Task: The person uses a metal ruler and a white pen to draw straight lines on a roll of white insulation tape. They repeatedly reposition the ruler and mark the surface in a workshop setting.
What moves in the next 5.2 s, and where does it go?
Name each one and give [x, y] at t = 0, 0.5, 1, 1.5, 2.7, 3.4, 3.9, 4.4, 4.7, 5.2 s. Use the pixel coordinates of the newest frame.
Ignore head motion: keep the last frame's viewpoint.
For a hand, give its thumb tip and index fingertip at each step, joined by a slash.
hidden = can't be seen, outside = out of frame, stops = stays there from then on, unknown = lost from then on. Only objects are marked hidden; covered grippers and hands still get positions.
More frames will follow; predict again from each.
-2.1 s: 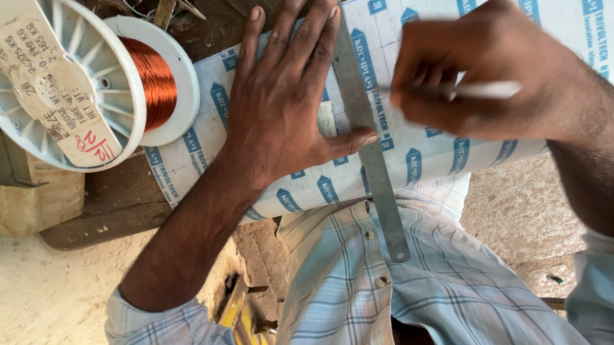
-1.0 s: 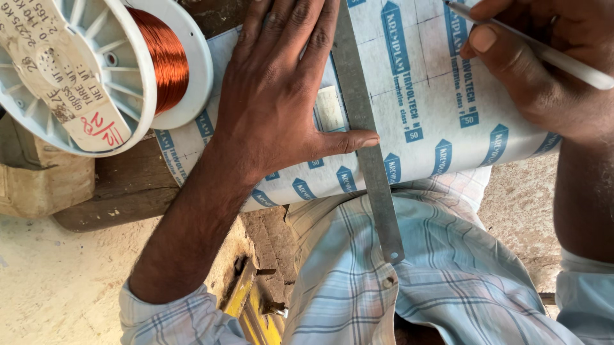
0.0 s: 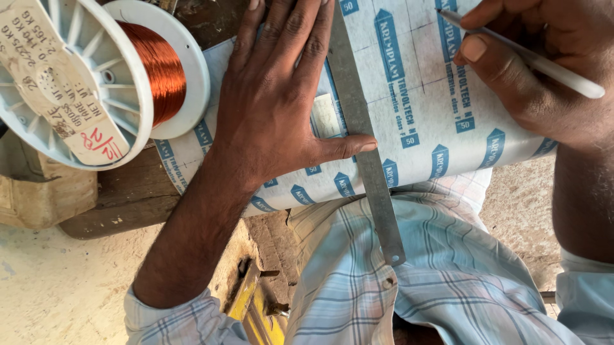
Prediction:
steel ruler: [359, 127] [360, 128] [358, 125] [355, 125] [349, 132] [332, 137] [344, 134] stops
white pen: [523, 54] [519, 50] [421, 28] [416, 44] [487, 63] [519, 53] [530, 47] [527, 48] [525, 47] [514, 53]
small cream paper strip: [325, 115] [327, 117] [326, 116] [325, 115] [321, 119] [305, 129] [313, 126] stops
left hand: [371, 150]/[326, 2] [366, 152]/[323, 6] [369, 157]/[318, 21] [367, 153]/[319, 18] [360, 157]/[311, 10] [346, 171]/[295, 15] [360, 167]/[310, 14] stops
right hand: [469, 47]/[471, 30] [460, 41]/[467, 22] [392, 26]/[388, 25] [383, 48]/[386, 46] [437, 56]/[452, 37] [480, 47]/[490, 38] [484, 59]/[473, 45] [486, 64]/[471, 39] [481, 59]/[471, 35] [475, 58]/[475, 33]

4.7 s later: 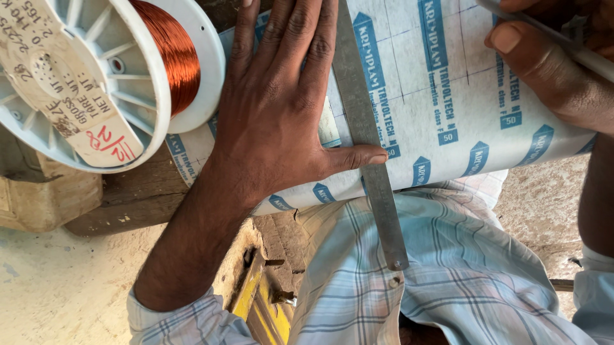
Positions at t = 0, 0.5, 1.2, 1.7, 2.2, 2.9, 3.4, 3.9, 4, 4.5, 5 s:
steel ruler: [362, 125] [359, 126] [358, 129] [359, 128] [358, 127] [355, 129] [356, 129] [358, 130] [358, 129] [357, 128] [350, 131]
white pen: [552, 36] [538, 43] [534, 46] [532, 49] [529, 42] [434, 9] [434, 40] [445, 4] [428, 64] [434, 57] outside
white insulation sheet with blue print: [468, 96] [468, 96] [468, 96] [468, 96] [468, 96] [468, 96] [468, 96] [468, 96] [468, 96] [468, 96] [455, 95]
left hand: [379, 164]/outside [376, 166]/outside [374, 163]/[323, 2] [374, 161]/[323, 0] [372, 163]/outside [374, 166]/[318, 4] [375, 164]/[318, 2] [377, 166]/[319, 3] [377, 165]/[319, 4] [378, 164]/[317, 0] [372, 165]/[310, 3]
right hand: [503, 49]/[492, 24] [496, 48]/[496, 22] [493, 54]/[492, 27] [485, 56]/[491, 26] [472, 48]/[477, 24] [400, 27]/[401, 25] [397, 49]/[402, 43] [373, 39]/[376, 33] [382, 65]/[390, 62] [395, 58]/[408, 43] [566, 48]/outside

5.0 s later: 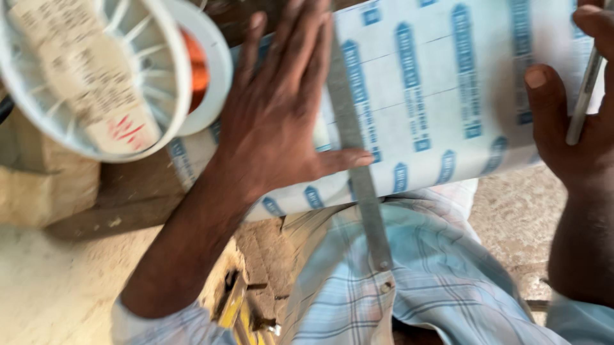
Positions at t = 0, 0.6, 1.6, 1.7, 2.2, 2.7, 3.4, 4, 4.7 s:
steel ruler: [349, 132] [360, 125] [354, 134] [353, 132] [355, 132] stops
white pen: [588, 84] outside [509, 65] [498, 64] [494, 67] [493, 77] [490, 78] [504, 79] [445, 36]
small cream paper strip: [321, 132] [329, 137] [331, 128] [329, 129] [331, 127] stops
left hand: [369, 164]/[316, 19] [381, 160]/[320, 18] [375, 178]/[319, 18] [373, 176]/[319, 17] [372, 173]/[324, 17] [373, 172]/[326, 15] stops
right hand: [531, 67]/[558, 23] [566, 62]/[589, 23] [454, 69]/[460, 36] [453, 69]/[460, 37] [447, 72]/[454, 45] [441, 83]/[454, 55] [438, 88]/[450, 55] [448, 71]/[448, 50] [407, 33]/[408, 12]

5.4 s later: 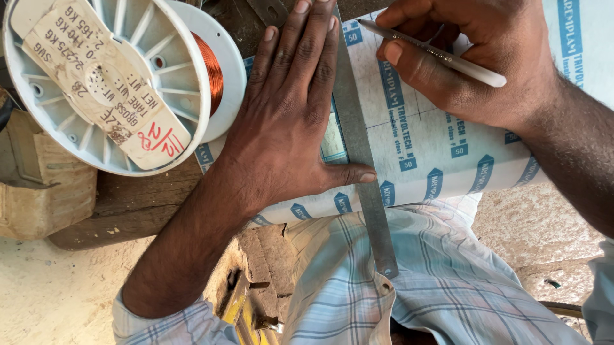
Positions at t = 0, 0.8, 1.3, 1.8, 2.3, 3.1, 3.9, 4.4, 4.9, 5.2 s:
white pen: [432, 53] [422, 52] [422, 51] [414, 45] [440, 134] [447, 51] [515, 53] [553, 44] [558, 45] [514, 74]
white insulation sheet with blue print: [436, 120] [436, 120] [436, 120] [436, 120] [436, 120] [436, 120] [431, 113] [455, 104] [460, 106] [451, 119]
right hand: [387, 50]/[392, 26] [387, 55]/[394, 35] [386, 56]/[394, 39] [376, 48]/[382, 36] [403, 134]/[411, 133] [397, 78]/[403, 76] [459, 104]/[494, 10] [487, 81]/[517, 2] [490, 71]/[516, 1] [460, 83]/[474, 50]

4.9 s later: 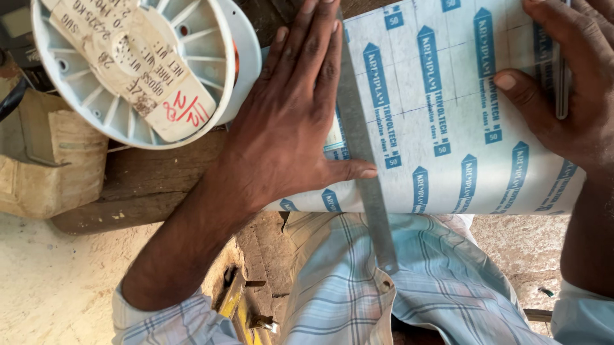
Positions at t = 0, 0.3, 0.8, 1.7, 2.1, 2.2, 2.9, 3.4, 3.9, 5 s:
steel ruler: [358, 139] [365, 134] [373, 130] [376, 127] [377, 124] [377, 124] [374, 132] [370, 133] [370, 131] [365, 130]
white pen: [562, 53] [519, 77] [496, 82] [497, 87] [500, 85] [501, 84] [487, 65] [432, 45] [443, 63] [433, 35]
white insulation sheet with blue print: [466, 105] [456, 117] stops
left hand: [376, 183]/[326, 22] [381, 176]/[333, 11] [385, 172]/[343, 2] [387, 172]/outside [385, 172]/outside [384, 172]/outside [385, 173]/[347, 4] [384, 172]/[342, 8] [381, 172]/[342, 7] [374, 170]/[333, 12]
right hand: [495, 76]/[524, 8] [466, 84]/[481, 53] [456, 68]/[451, 67] [453, 81]/[450, 74] [456, 77]/[453, 71] [457, 78]/[454, 70] [443, 46]/[438, 31] [397, 41]/[400, 33] [399, 60]/[407, 57] [399, 47]/[394, 35]

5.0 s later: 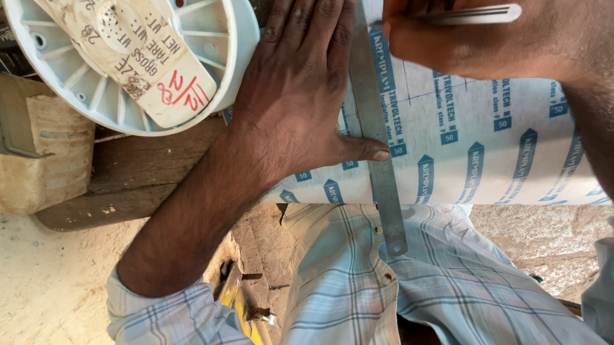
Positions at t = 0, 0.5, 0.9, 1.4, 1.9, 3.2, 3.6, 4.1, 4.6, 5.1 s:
steel ruler: [372, 121] [373, 124] [369, 124] [358, 138] [345, 145] [358, 138] [357, 150] [346, 139] [345, 126] [347, 112]
white pen: [446, 18] [464, 89] [425, 51] [459, 97] [479, 102] [501, 103] [509, 100] [501, 84] [530, 73] [521, 88]
left hand: [381, 162]/outside [380, 163]/outside [379, 165]/outside [368, 171]/outside [360, 177]/[309, 16] [385, 186]/[321, 21] [372, 180]/[313, 24] [359, 168]/[309, 14] [355, 159]/[317, 6] [359, 151]/outside
right hand: [409, 32]/[404, 18] [402, 112]/[411, 110] [381, 53]/[392, 40] [419, 102]/[412, 83] [443, 101]/[435, 84] [472, 106]/[459, 82] [473, 97]/[464, 76] [457, 79]/[452, 63] [483, 64]/[482, 42] [475, 69]/[476, 56]

